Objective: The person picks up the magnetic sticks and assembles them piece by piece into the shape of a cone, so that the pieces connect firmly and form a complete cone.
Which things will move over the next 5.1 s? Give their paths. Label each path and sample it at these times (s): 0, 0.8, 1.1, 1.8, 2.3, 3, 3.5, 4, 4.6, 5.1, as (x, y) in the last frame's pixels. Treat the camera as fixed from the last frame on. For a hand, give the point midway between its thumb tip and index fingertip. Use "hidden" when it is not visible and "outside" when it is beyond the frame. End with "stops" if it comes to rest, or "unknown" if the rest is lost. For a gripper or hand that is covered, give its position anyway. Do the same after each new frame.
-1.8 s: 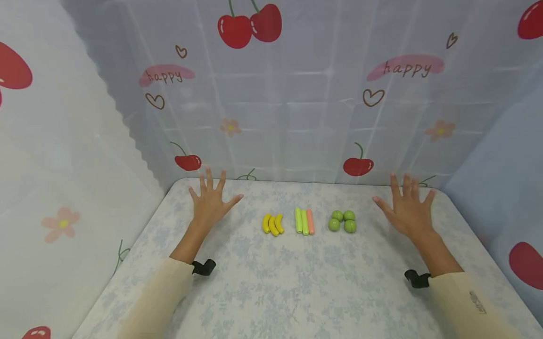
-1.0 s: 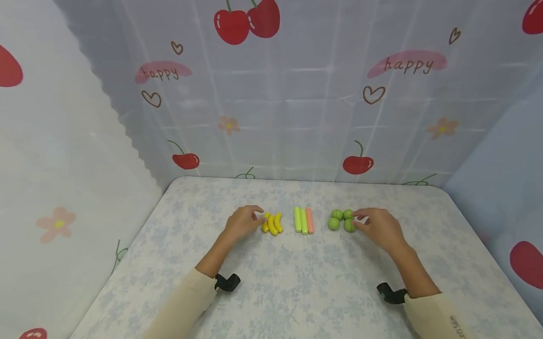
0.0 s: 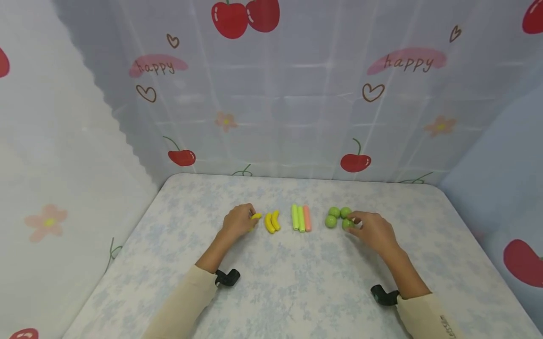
yellow curved magnetic stick: (255, 218) (254, 221) (262, 227) (283, 262) (288, 268) (290, 270) (289, 273) (284, 278) stops
green magnetic ball: (347, 223) (347, 226) (340, 226) (313, 237) (302, 246) (299, 250) (296, 253) (292, 257) stops
left hand: (260, 218) (264, 218) (271, 225) (290, 257) (295, 266) (299, 264) (296, 268) (292, 271) stops
right hand: (350, 226) (349, 227) (341, 229) (314, 239) (303, 247) (299, 252) (297, 254) (294, 235) (281, 220) (278, 223)

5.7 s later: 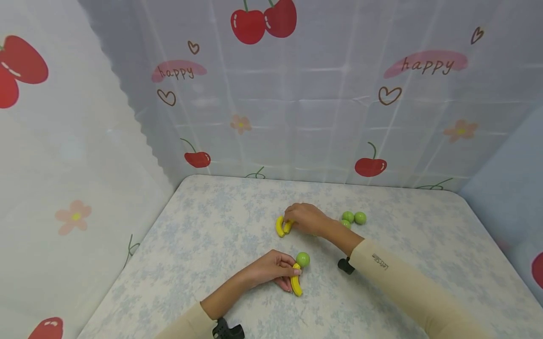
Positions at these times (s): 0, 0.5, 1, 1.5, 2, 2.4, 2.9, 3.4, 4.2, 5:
yellow curved magnetic stick: (295, 281) (295, 279) (296, 274) (297, 272) (300, 280) (302, 286) (304, 291) stops
yellow curved magnetic stick: (288, 225) (291, 220) (307, 229) (314, 241) (312, 247) (309, 251) (307, 255) (301, 257) stops
green magnetic ball: (303, 259) (302, 258) (297, 251) (296, 249) (298, 258) (297, 264) (295, 269) (292, 275) stops
left hand: (303, 274) (303, 273) (302, 266) (301, 264) (301, 257) (301, 261) stops
right hand: (290, 225) (294, 222) (309, 231) (314, 242) (312, 249) (310, 253) (310, 256) (307, 256) (342, 225) (340, 235)

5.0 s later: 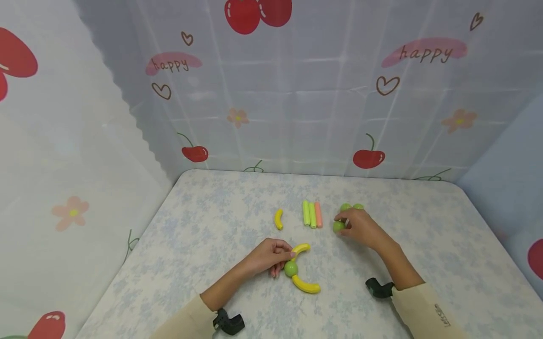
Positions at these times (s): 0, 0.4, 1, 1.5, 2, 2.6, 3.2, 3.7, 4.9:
yellow curved magnetic stick: (305, 286) (307, 282) (310, 283) (316, 289) (316, 288) (316, 288) (316, 288) (316, 288) (317, 282)
yellow curved magnetic stick: (298, 250) (297, 247) (298, 248) (293, 261) stops
yellow curved magnetic stick: (277, 219) (277, 219) (277, 219) (277, 219) (277, 219) (277, 219) (278, 222) (290, 217) (318, 238)
green magnetic ball: (291, 268) (292, 267) (293, 268) (296, 280) (296, 283) (296, 283) (296, 283) (296, 283) (297, 278)
green magnetic ball: (339, 226) (323, 238) (314, 243) (306, 248) (302, 249) (301, 249) (302, 249) (302, 249) (300, 244)
right hand: (339, 228) (323, 238) (314, 244) (307, 248) (301, 236) (282, 218) (281, 224) (292, 220) (317, 241)

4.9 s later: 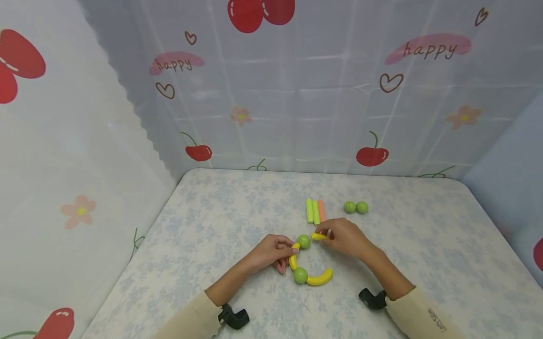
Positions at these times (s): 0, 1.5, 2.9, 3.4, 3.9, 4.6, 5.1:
yellow curved magnetic stick: (321, 280) (331, 276) (331, 263) stops
yellow curved magnetic stick: (294, 257) (296, 268) (309, 283) stops
yellow curved magnetic stick: (322, 236) (315, 242) (298, 247) stops
green magnetic ball: (300, 276) (312, 283) (329, 280) stops
green magnetic ball: (304, 242) (300, 250) (294, 266) stops
green magnetic ball: (362, 207) (362, 207) (362, 207) (362, 207) (362, 207) (358, 208) (328, 224)
right hand: (321, 239) (339, 253) (331, 257) (350, 215) (362, 205) (358, 208) (329, 226)

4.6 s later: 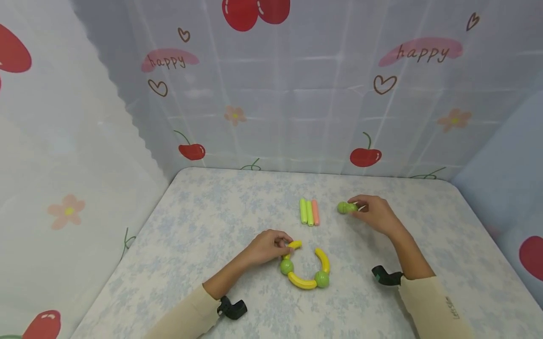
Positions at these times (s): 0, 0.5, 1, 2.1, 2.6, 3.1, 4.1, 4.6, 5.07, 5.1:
green magnetic ball: (351, 208) (322, 225) (307, 241) stops
right hand: (351, 209) (323, 226) (307, 241) (322, 251) (321, 250) (324, 237) (321, 214) (322, 207) (316, 214) (315, 215)

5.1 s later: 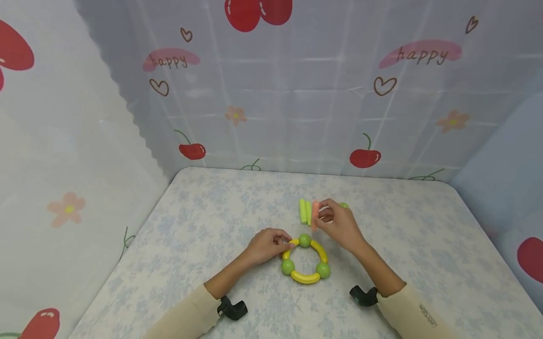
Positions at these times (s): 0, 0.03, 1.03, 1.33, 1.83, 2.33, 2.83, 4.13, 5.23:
yellow curved magnetic stick: (321, 250) (321, 250) (321, 250) (321, 250) (322, 253) (325, 264) (317, 274) (298, 276) (298, 276)
yellow curved magnetic stick: (305, 279) (305, 279) (305, 279) (305, 279) (302, 278) (291, 271) (286, 260) (288, 243) (288, 243)
yellow curved magnetic stick: (289, 247) (289, 247) (289, 246) (290, 246) (291, 245) (301, 242) (310, 242) (316, 247) (316, 247)
green magnetic ball: (323, 269) (323, 269) (323, 269) (323, 269) (321, 273) (312, 279) (297, 276) (283, 262) (283, 262)
green magnetic ball: (288, 266) (288, 266) (288, 266) (287, 267) (286, 263) (288, 252) (292, 243) (303, 239) (303, 239)
green magnetic ball: (305, 240) (305, 240) (305, 240) (305, 240) (306, 242) (318, 247) (323, 255) (316, 270) (316, 270)
pink straight magnetic stick: (315, 216) (314, 216) (306, 225) (307, 226) (308, 226) (322, 232) (329, 244) (322, 260) (322, 260)
right hand: (316, 214) (315, 215) (309, 229) (311, 236) (314, 238) (325, 245) (332, 253) (324, 223) (313, 213)

